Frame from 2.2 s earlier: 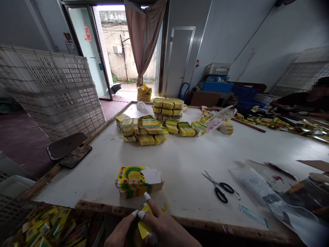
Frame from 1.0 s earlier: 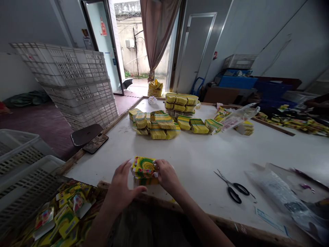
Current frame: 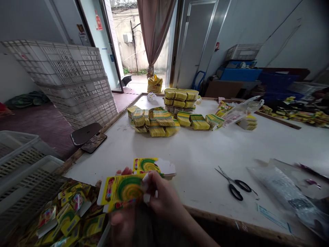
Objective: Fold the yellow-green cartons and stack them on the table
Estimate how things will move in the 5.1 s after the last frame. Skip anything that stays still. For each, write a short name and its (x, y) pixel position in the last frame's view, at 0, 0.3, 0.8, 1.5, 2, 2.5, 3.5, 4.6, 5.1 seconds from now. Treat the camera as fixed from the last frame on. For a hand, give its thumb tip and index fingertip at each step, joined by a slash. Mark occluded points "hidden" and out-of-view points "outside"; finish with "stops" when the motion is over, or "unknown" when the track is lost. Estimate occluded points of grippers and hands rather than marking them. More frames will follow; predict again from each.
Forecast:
yellow-green carton: (125, 191) (120, 207) (145, 186) (147, 202) (154, 201) (158, 210) (159, 206) (153, 208) (153, 206)
right hand: (150, 195)/(147, 185) (136, 235)/(137, 217) (151, 205)/(153, 193) (162, 208)/(162, 212) (169, 207)/(160, 204) (164, 192)/(161, 200) (160, 217)/(154, 194) (166, 212)/(157, 209) (164, 210)/(156, 195)

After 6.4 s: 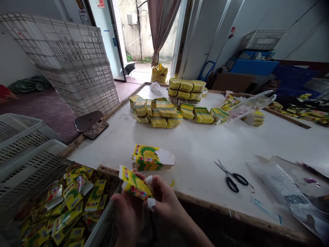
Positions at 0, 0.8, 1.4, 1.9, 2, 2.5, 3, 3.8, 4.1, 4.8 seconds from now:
yellow-green carton: (136, 184) (142, 188) (150, 187) (155, 195) (154, 193) (159, 190) (161, 186) (160, 189) (162, 191) (157, 188)
left hand: (115, 191)/(141, 175) (132, 187)/(133, 182) (157, 197)/(141, 177) (159, 202)/(147, 179) (159, 200)/(145, 178) (154, 192)/(162, 185) (153, 187)/(162, 179) (153, 196)/(156, 187) (154, 198)/(158, 184) (152, 195)/(152, 177)
right hand: (141, 206)/(146, 185) (158, 196)/(154, 196) (164, 195)/(158, 192) (161, 181)/(158, 187) (163, 183)/(158, 189) (165, 193)/(163, 191) (167, 188)/(166, 191) (162, 194)/(161, 192) (162, 194)/(157, 185) (166, 192)/(163, 173)

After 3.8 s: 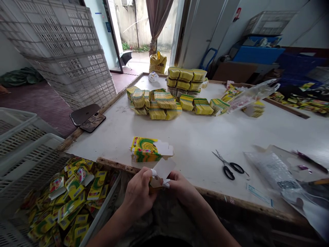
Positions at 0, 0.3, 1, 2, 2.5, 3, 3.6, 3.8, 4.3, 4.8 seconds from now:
yellow-green carton: (158, 178) (160, 180) (155, 178) (153, 182) (153, 180) (118, 195) (66, 217) stops
yellow-green carton: (149, 146) (149, 146) (149, 146) (149, 146) (149, 146) (146, 145) (115, 184) (123, 179) (139, 200) (143, 176)
left hand: (152, 185)/(155, 176) (153, 187)/(156, 174) (151, 185)/(151, 167) (150, 190)/(152, 171) (151, 191)/(149, 169) unknown
right hand: (160, 183)/(159, 182) (161, 183)/(156, 175) (164, 181)/(161, 163) (165, 187)/(157, 182) (156, 185)/(157, 160) (159, 153)/(154, 145) (133, 208)/(133, 186) (134, 199)/(137, 182) (155, 186)/(150, 192) (158, 187)/(156, 182)

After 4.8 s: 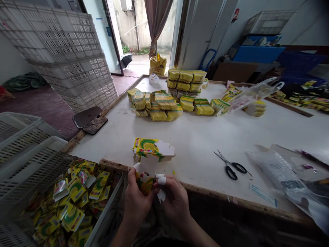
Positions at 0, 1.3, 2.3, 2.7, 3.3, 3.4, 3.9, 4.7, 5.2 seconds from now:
yellow-green carton: (146, 176) (159, 175) (161, 172) (159, 176) (156, 177) (157, 177) (156, 182) (154, 183) (152, 181)
left hand: (155, 183)/(138, 167) (157, 179)/(154, 174) (154, 175)/(155, 170) (159, 181)/(155, 172) (158, 185)/(153, 166) (157, 184)/(152, 165) (155, 190)/(154, 172) (151, 193)/(153, 172) (144, 178)/(138, 173)
right hand: (161, 187)/(158, 182) (159, 183)/(157, 173) (167, 175)/(164, 180) (162, 181)/(161, 177) (159, 186)/(153, 172) (161, 185)/(156, 169) (164, 187)/(156, 177) (164, 189)/(163, 190) (164, 191)/(159, 175)

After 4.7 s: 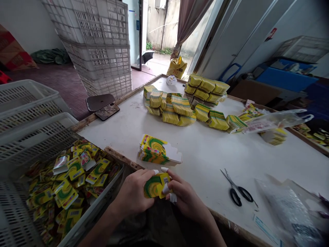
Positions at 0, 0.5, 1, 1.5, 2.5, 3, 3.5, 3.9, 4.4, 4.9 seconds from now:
yellow-green carton: (156, 185) (154, 182) (156, 181) (160, 183) (118, 174) (98, 170) stops
yellow-green carton: (158, 148) (158, 148) (158, 148) (158, 148) (157, 147) (152, 149) (133, 179) (150, 177) (156, 187) (158, 184)
left hand: (151, 195)/(157, 174) (148, 178)/(142, 171) (150, 176)/(143, 169) (154, 182)/(151, 175) unknown
right hand: (166, 195)/(164, 195) (165, 197)/(164, 179) (169, 186)/(164, 172) (170, 185)/(170, 167) (168, 158)/(169, 151) (162, 162)/(162, 150) (137, 203)/(145, 183) (162, 181)/(159, 184) (170, 193)/(162, 191) (174, 193)/(171, 186)

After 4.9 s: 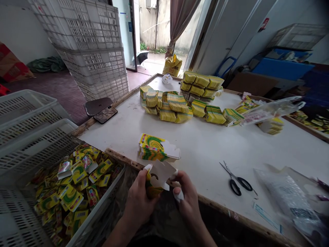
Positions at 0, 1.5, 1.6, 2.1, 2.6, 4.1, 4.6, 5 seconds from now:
yellow-green carton: (158, 180) (166, 180) (166, 178) (166, 178) (170, 182) (156, 181) (153, 179) (154, 176)
left hand: (158, 188)/(148, 168) (156, 179)/(164, 176) (156, 179)/(161, 175) (157, 183)/(162, 169) (159, 187)/(164, 179) (149, 191)/(156, 172) (147, 188)/(152, 169) (148, 187)/(153, 168)
right hand: (172, 186)/(170, 180) (172, 182)/(169, 180) (171, 183)/(169, 180) (169, 181)/(167, 181) (172, 190)/(165, 183) (166, 186)/(163, 172) (163, 185)/(158, 178) (167, 183)/(161, 180)

